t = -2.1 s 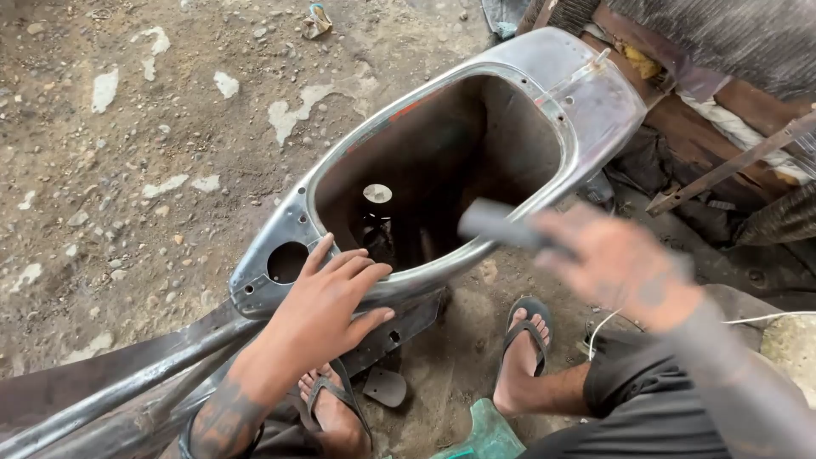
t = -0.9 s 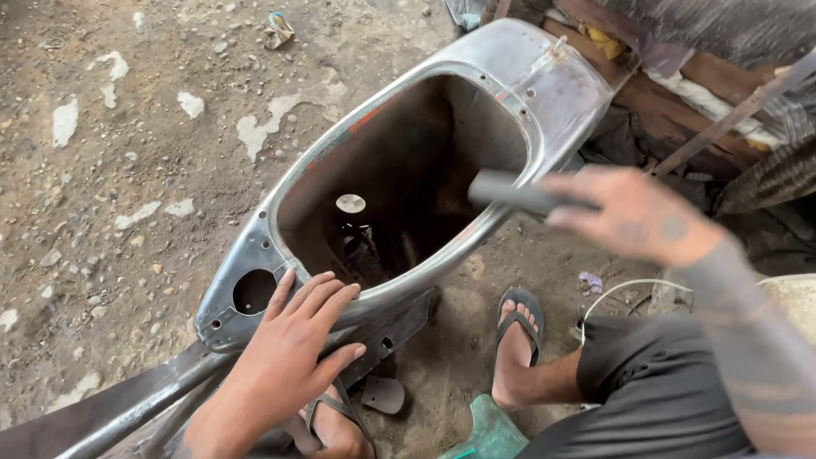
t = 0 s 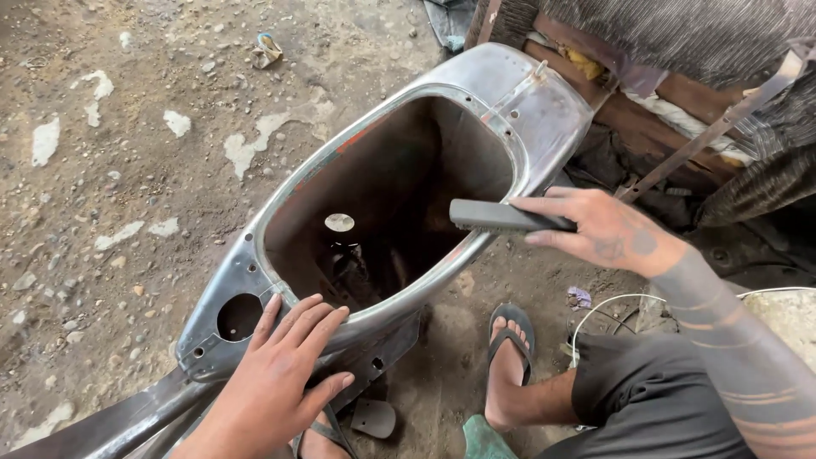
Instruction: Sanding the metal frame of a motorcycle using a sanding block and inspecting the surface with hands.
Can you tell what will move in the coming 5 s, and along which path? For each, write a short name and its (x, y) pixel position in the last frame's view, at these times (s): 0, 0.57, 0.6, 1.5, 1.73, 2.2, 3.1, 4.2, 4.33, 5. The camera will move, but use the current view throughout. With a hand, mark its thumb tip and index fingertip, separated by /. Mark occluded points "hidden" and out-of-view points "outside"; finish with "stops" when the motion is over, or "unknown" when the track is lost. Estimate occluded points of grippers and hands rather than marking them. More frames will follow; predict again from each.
long dark grey sanding block: (535, 221) (595, 165) (564, 185) (602, 143) (554, 189) (598, 160) (525, 221) (550, 197) (586, 170) (584, 181)
right hand: (530, 240)/(510, 202) (562, 183)/(558, 153) (544, 198)/(535, 170) (594, 162)/(586, 124) (554, 209)/(536, 178) (592, 178)/(584, 140) (521, 243)/(501, 211) (545, 217)/(527, 186) (566, 199)/(557, 164) (572, 202)/(570, 157)

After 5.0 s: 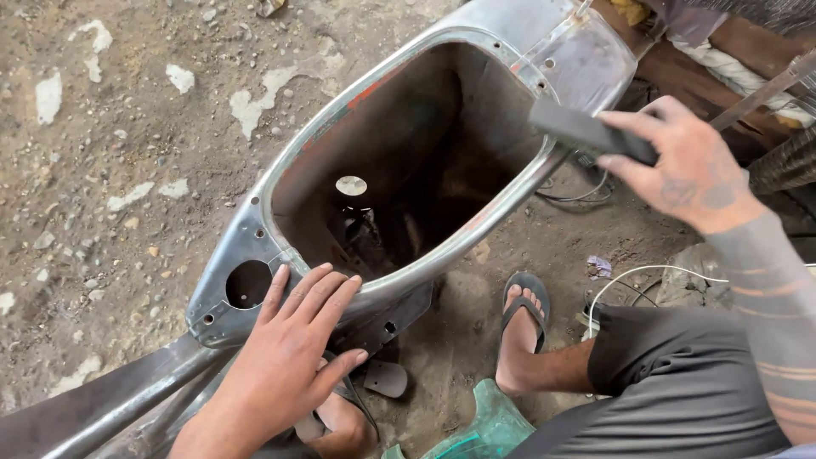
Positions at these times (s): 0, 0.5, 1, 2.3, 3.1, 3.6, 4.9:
long dark grey sanding block: (618, 142) (532, 229) (569, 170) (516, 234) (534, 205) (633, 138) (542, 200)
right hand: (603, 166)/(604, 114) (527, 251)/(507, 205) (562, 194)/(554, 150) (517, 256)/(493, 212) (536, 223)/(519, 182) (615, 156)/(610, 108) (534, 224)/(516, 182)

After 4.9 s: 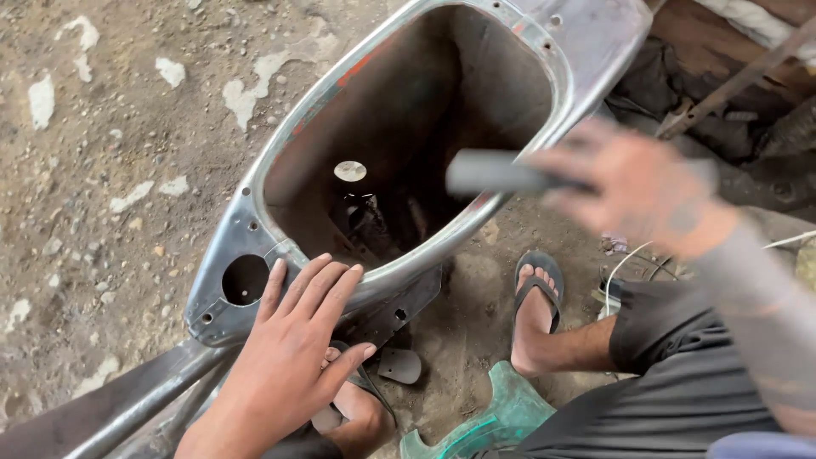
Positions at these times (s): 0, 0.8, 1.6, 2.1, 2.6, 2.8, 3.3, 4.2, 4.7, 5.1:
long dark grey sanding block: (555, 175) (610, 130) (573, 164) (566, 168) (647, 48) (594, 97) (610, 64) (624, 49) (614, 68) (631, 68)
right hand: (547, 201)/(525, 157) (597, 151)/(596, 101) (558, 188)/(553, 146) (551, 190)/(537, 155) (637, 80)/(636, 32) (582, 125)/(559, 98) (588, 87)/(579, 54) (605, 79)/(592, 39) (600, 98)/(578, 66) (621, 94)/(601, 50)

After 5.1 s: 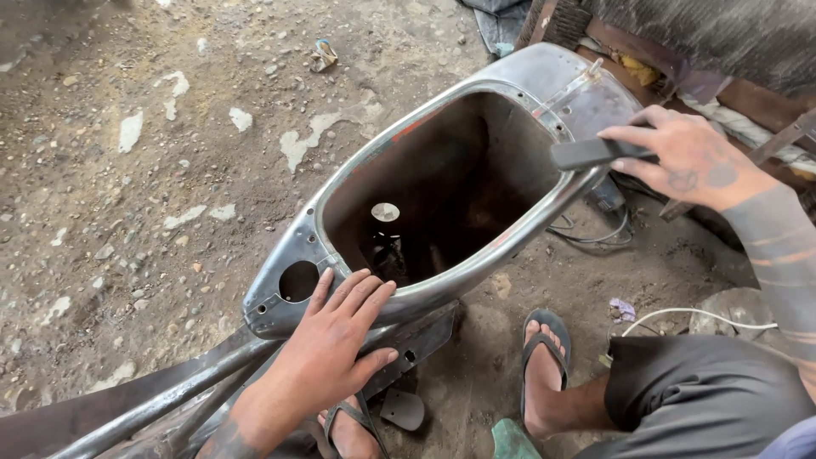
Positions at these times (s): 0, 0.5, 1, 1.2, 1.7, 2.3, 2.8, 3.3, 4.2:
long dark grey sanding block: (625, 149) (564, 200) (601, 149) (581, 167) (550, 211) (547, 204) (567, 186) (519, 231) (549, 216)
left hand: (396, 352)/(393, 285) (395, 352)/(393, 284) (396, 352)/(392, 284) (397, 352)/(393, 283) (395, 351)/(393, 284) (396, 352)/(394, 284) (399, 352)/(395, 284) (400, 344)/(394, 284) (406, 315)/(390, 287)
right hand: (617, 167)/(601, 134) (556, 225)/(528, 206) (587, 174)/(567, 158) (573, 191)/(549, 167) (554, 226)/(526, 208) (537, 232)/(513, 208) (554, 212)/(532, 187) (506, 258)/(479, 232) (530, 238)/(507, 215)

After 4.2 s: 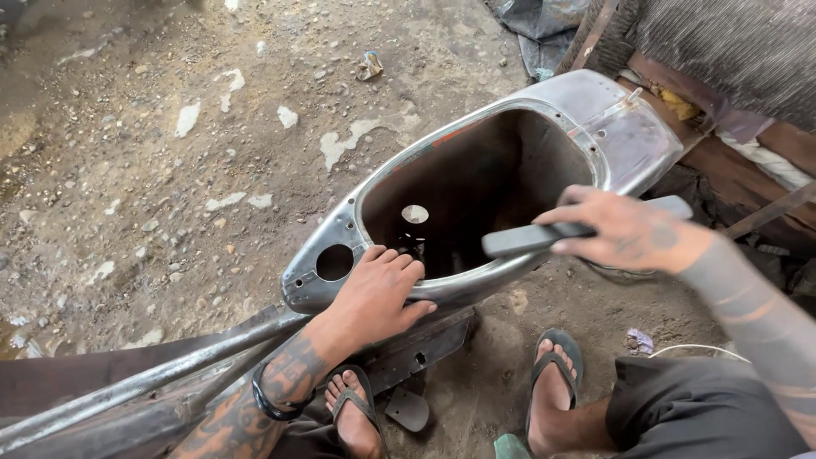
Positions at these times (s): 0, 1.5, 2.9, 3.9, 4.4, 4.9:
long dark grey sanding block: (576, 229) (527, 253) (524, 254) (563, 227) (568, 238) (632, 196)
right hand: (556, 249)/(536, 225) (510, 273)/(491, 242) (515, 275)/(496, 245) (553, 242)/(566, 229) (562, 257)/(558, 251) (618, 209)/(634, 195)

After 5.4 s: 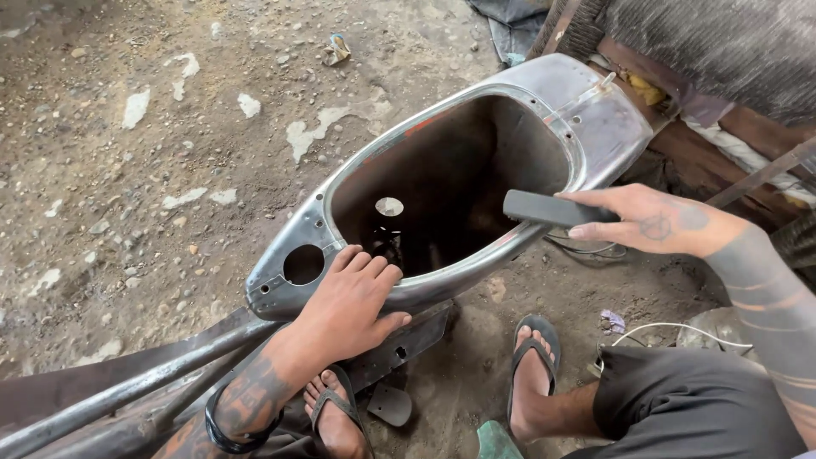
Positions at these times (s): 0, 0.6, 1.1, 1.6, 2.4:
long dark grey sanding block: (584, 217) (570, 215) (566, 200) (543, 213) (537, 236)
left hand: (409, 318)/(391, 288) (410, 319)/(392, 288) (412, 300)/(393, 285) (411, 304)/(391, 286) (410, 306)/(385, 297)
right hand: (572, 233)/(554, 199) (575, 220)/(544, 181) (564, 223)/(550, 179) (549, 237)/(545, 187) (547, 254)/(526, 199)

